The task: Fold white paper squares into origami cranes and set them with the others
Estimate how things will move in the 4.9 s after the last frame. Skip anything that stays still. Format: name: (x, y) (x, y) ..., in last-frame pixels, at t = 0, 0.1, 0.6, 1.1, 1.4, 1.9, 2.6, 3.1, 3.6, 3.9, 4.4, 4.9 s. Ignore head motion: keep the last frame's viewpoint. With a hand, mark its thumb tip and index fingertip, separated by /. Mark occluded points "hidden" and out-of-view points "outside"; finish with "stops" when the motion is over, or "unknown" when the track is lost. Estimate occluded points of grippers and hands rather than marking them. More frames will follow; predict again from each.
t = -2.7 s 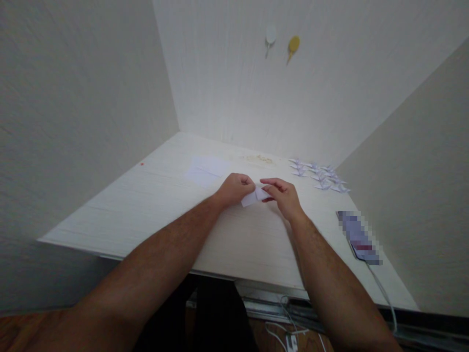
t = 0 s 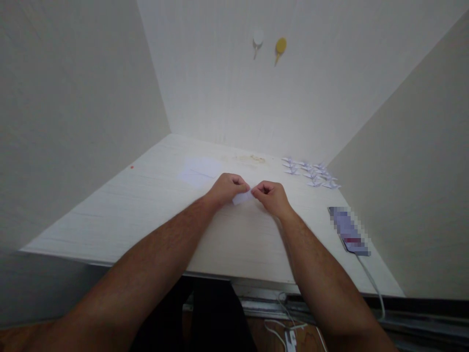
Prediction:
partly folded white origami paper: (244, 197) (244, 195) (247, 189) (256, 182) (255, 187) (253, 191) (249, 194) stops
left hand: (250, 188)/(246, 190) (249, 188)/(246, 189) (241, 176)/(241, 177) (249, 184)/(247, 184) (249, 187)/(247, 188) (247, 190)/(245, 194) (243, 188)/(243, 192) (245, 186)/(243, 188) stops
right hand: (253, 190)/(255, 195) (253, 189)/(258, 195) (261, 188)/(263, 191) (259, 183)/(258, 186) (258, 185)/(259, 187) (258, 188)/(263, 192) (257, 193)/(253, 189) stops

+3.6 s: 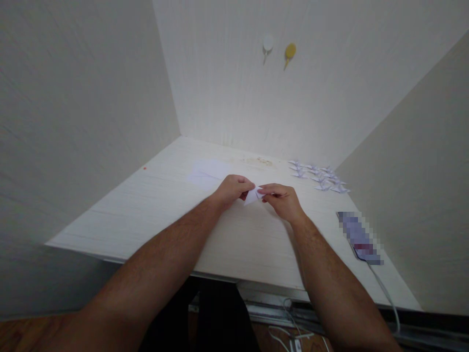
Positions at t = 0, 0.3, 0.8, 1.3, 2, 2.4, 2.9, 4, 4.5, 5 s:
partly folded white origami paper: (254, 196) (253, 195) (253, 195) (252, 195) (253, 201) (253, 202) (255, 197) (254, 197) (254, 198) (238, 182)
left hand: (255, 187)/(252, 190) (254, 187)/(253, 190) (255, 187)/(253, 189) (254, 188)/(252, 189) (257, 194)/(255, 195) (257, 193)/(254, 194) (256, 190)/(253, 192) (256, 190)/(254, 192) (257, 190)/(255, 191) (243, 176)/(241, 178)
right hand: (263, 197)/(259, 191) (263, 196)/(257, 192) (262, 196)/(258, 193) (262, 196)/(257, 194) (258, 195)/(261, 199) (258, 195)/(262, 199) (261, 192)/(263, 198) (262, 193)/(264, 197) (261, 192)/(263, 198) (268, 189)/(272, 195)

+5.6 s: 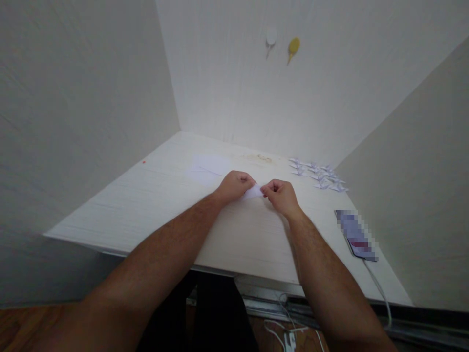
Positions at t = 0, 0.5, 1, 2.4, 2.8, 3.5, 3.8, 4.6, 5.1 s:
partly folded white origami paper: (254, 192) (257, 192) (255, 192) (257, 185) (257, 184) (265, 184) (266, 183) (263, 184) (264, 179)
left hand: (253, 184)/(255, 187) (254, 190)/(255, 188) (254, 183)/(253, 189) (259, 185)/(257, 181) (261, 184)/(257, 180) (263, 188)/(260, 182) (265, 190)/(262, 182) (260, 181)/(259, 179) (257, 181)/(257, 179)
right hand: (262, 188)/(264, 194) (261, 187)/(264, 192) (262, 187)/(263, 192) (257, 188)/(258, 186) (258, 186)/(259, 186) (263, 185)/(264, 189) (264, 185)/(267, 188) (266, 188)/(272, 186) (260, 184)/(261, 188)

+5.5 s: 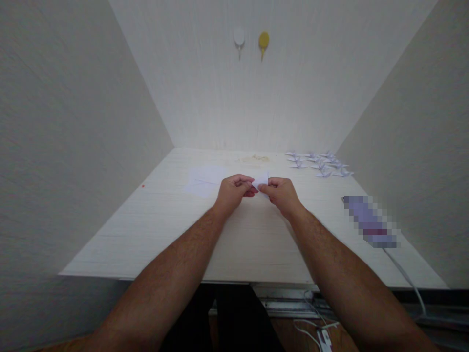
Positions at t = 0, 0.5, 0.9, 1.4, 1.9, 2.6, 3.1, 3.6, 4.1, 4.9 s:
partly folded white origami paper: (261, 181) (259, 181) (258, 180) (257, 178) (255, 179) (255, 181) (257, 183) (256, 186) (254, 188) (256, 183)
right hand: (259, 186)/(262, 191) (254, 191)/(259, 193) (258, 186)/(256, 190) (257, 188)/(256, 185) (260, 180)/(263, 189) (261, 178)/(263, 178) (263, 178)/(264, 181) (259, 184)/(261, 186) (258, 186)/(259, 189) (261, 183)/(264, 187)

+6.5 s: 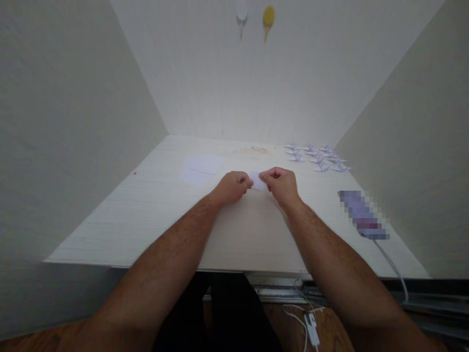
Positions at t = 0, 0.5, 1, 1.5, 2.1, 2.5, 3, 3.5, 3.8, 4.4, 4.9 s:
partly folded white origami paper: (257, 181) (252, 177) (251, 179) (246, 186) (251, 180) (253, 179) (254, 179) stops
left hand: (252, 183)/(248, 190) (250, 175)/(249, 174) (249, 174)/(249, 171) (251, 177)/(251, 174) (253, 185)/(255, 170) (255, 187)/(254, 180) (256, 190)/(251, 185) (255, 190)/(253, 184) stops
right hand: (260, 173)/(262, 178) (259, 174)/(259, 172) (260, 177)/(256, 173) (254, 187)/(248, 185) (257, 184)/(257, 182) (260, 184)/(261, 181) (262, 184)/(261, 181) (261, 183)/(265, 180) (262, 181)/(266, 180) (263, 180)/(268, 178) (262, 179)/(269, 175)

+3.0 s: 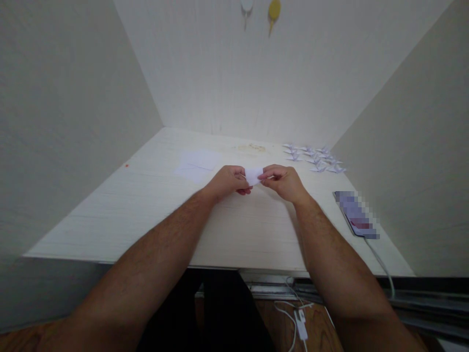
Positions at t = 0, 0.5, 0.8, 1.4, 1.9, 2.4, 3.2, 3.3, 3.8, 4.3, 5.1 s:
left hand: (254, 187)/(250, 182) (253, 187)/(252, 181) (254, 188)/(253, 179) (256, 187)/(254, 180) (256, 188)/(254, 182) (255, 189)/(255, 183) (254, 183)/(249, 186) (255, 182)/(251, 185) (255, 183)/(250, 189) (251, 179)/(250, 180) (251, 170)/(245, 173)
right hand: (261, 181)/(260, 178) (260, 180)/(264, 178) (261, 178)/(265, 177) (262, 177)/(267, 176) (261, 177)/(268, 173) (260, 177)/(267, 174) (258, 176)/(263, 167) (255, 177)/(260, 169) (259, 174)/(261, 165) (258, 177)/(261, 172) (254, 173)/(259, 172)

